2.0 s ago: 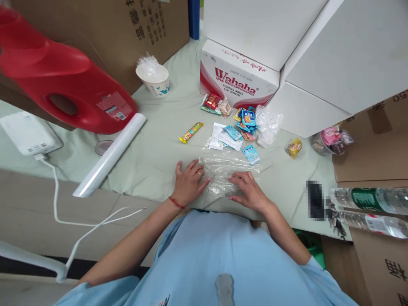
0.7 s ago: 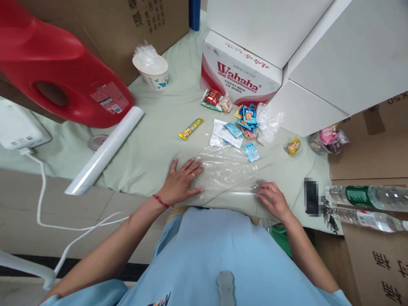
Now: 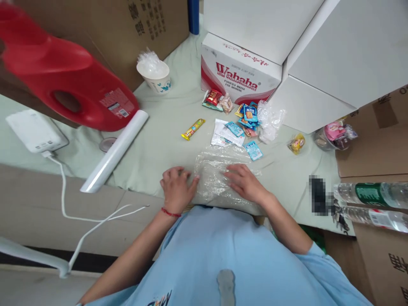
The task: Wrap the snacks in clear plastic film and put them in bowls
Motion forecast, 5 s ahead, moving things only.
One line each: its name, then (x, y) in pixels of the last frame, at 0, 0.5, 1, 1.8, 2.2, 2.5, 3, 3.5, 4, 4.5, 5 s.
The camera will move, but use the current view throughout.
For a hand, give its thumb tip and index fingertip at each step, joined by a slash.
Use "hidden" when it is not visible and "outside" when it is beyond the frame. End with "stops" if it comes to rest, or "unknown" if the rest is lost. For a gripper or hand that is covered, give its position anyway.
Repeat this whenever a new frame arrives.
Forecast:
clear plastic film sheet: (223, 178) (214, 175) (218, 178) stops
green and brown snack packet: (211, 103) (211, 103) (211, 103) (208, 101) (211, 99) (229, 126) (224, 173) (223, 172) (225, 174) stops
small red snack packet: (214, 98) (214, 98) (214, 98) (209, 97) (226, 104) (244, 113) (242, 183) (257, 180) (270, 178) stops
left hand: (198, 176)/(192, 177) (181, 177)/(174, 174) (209, 160)/(210, 149) (205, 161)/(207, 148) stops
right hand: (230, 183)/(222, 175) (218, 182)/(215, 168) (221, 182)/(217, 168) (209, 108)/(212, 89) (217, 101)/(215, 94) (238, 120)/(238, 114) (241, 184)/(235, 174) (253, 179)/(250, 169) (225, 184)/(220, 164) (227, 186)/(223, 164) (232, 186)/(225, 166)

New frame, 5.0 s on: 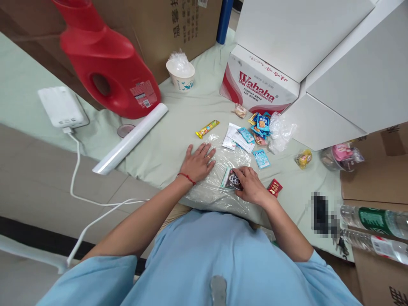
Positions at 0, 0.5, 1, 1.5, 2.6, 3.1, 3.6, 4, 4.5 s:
clear plastic film sheet: (222, 182) (222, 182) (222, 182) (220, 179) (227, 164) (223, 161) stops
green and brown snack packet: (233, 179) (244, 179) (222, 168) (226, 170) (226, 170) (223, 169) stops
left hand: (214, 161)/(216, 150) (214, 161)/(216, 150) (212, 158)/(214, 148) (199, 170)/(206, 156) (207, 150)/(203, 150) (196, 143)/(198, 144) (197, 164)/(203, 156) (199, 168)/(195, 167) (215, 185)/(224, 177)
right hand: (237, 190)/(232, 170) (248, 188)/(243, 170) (225, 178)/(222, 160) (236, 185)/(235, 169) (254, 171)/(252, 169) (222, 170)/(215, 165) stops

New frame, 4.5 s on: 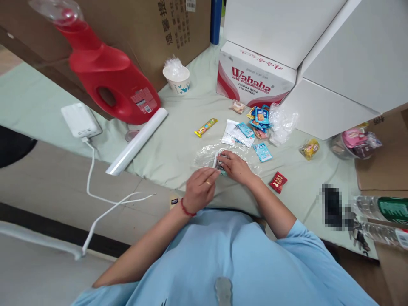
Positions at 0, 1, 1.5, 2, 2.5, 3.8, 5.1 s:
clear plastic film sheet: (222, 159) (224, 163) (225, 165) (228, 165) (219, 167) (231, 165) (254, 162)
green and brown snack packet: (221, 163) (225, 165) (220, 165) (222, 164) (220, 167) (221, 162) (254, 162)
left hand: (212, 179)/(222, 171) (222, 168)/(226, 161) (207, 163)/(212, 159) (210, 156)/(210, 155) (185, 161)/(189, 165) (225, 182)/(230, 166) unknown
right hand: (221, 164)/(215, 159) (228, 153)/(223, 153) (224, 174)/(216, 172) (224, 174)/(216, 172) (224, 174)/(212, 171) (247, 168)/(248, 168) (268, 161)/(268, 156)

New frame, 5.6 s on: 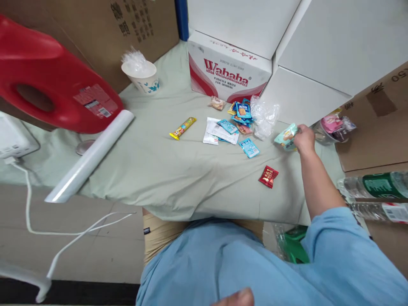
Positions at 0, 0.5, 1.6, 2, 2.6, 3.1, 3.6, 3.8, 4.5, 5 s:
clear plastic film sheet: (287, 137) (280, 131) (283, 133) stops
green and brown snack packet: (287, 137) (280, 131) (283, 133) stops
clear plastic film sheet: (263, 114) (263, 114) (263, 104) (222, 176) (218, 173) (212, 179) (218, 181) (215, 177) (201, 165) (215, 176)
right hand: (294, 130)/(293, 128) (287, 129)/(284, 124) (259, 109)/(259, 110) (231, 171)/(232, 174) (214, 182)/(216, 186) (237, 178)/(240, 181) (232, 178)/(234, 180) (218, 191)/(225, 171) (241, 167)/(245, 166) (240, 160)/(233, 173)

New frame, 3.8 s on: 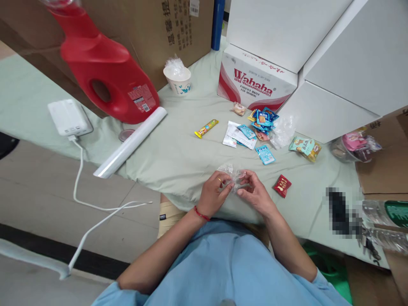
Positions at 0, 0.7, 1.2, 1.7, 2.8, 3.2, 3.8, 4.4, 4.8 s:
clear plastic film sheet: (232, 178) (222, 164) (232, 176) (226, 177) (219, 185) (217, 183) (224, 183) (228, 179) (225, 179)
left hand: (232, 183)/(232, 181) (190, 170)/(188, 174) (220, 202)/(233, 200) (220, 219)/(230, 207) (191, 178)/(191, 181) (184, 188)/(185, 195) (211, 175)/(211, 161) (213, 168)/(212, 155) (210, 169)/(211, 154)
right hand: (235, 191)/(241, 173) (258, 172)/(261, 172) (258, 165)/(248, 176) (227, 194)/(222, 188) (240, 197)/(240, 180) (235, 158)/(233, 164) (246, 158)/(244, 163) (250, 164)/(248, 156) (264, 143)/(263, 143)

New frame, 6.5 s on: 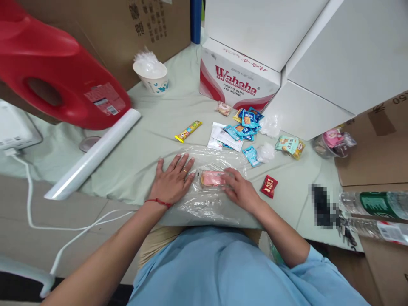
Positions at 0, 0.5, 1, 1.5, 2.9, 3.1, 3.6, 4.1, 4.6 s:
small red snack packet: (269, 186) (272, 185) (209, 180) (213, 177) (209, 179) (209, 179) (209, 179) (208, 177) (211, 178)
clear plastic film sheet: (212, 184) (212, 184) (212, 184) (212, 184) (210, 174) (211, 171) (213, 168) (213, 167) (217, 170)
left hand: (193, 174)/(195, 158) (193, 174)/(195, 159) (194, 174)/(195, 160) (193, 174)/(196, 160) (178, 199)/(182, 184) (185, 186)/(184, 167) (182, 161)/(181, 158) (190, 179)/(196, 170) (207, 180)/(213, 172)
right hand: (225, 186)/(221, 176) (267, 188)/(273, 182) (213, 185)/(211, 179) (215, 184)/(211, 175) (239, 196)/(237, 198) (239, 178)/(240, 181) (244, 162)/(242, 162) (213, 169)/(206, 167) (217, 156)/(217, 152)

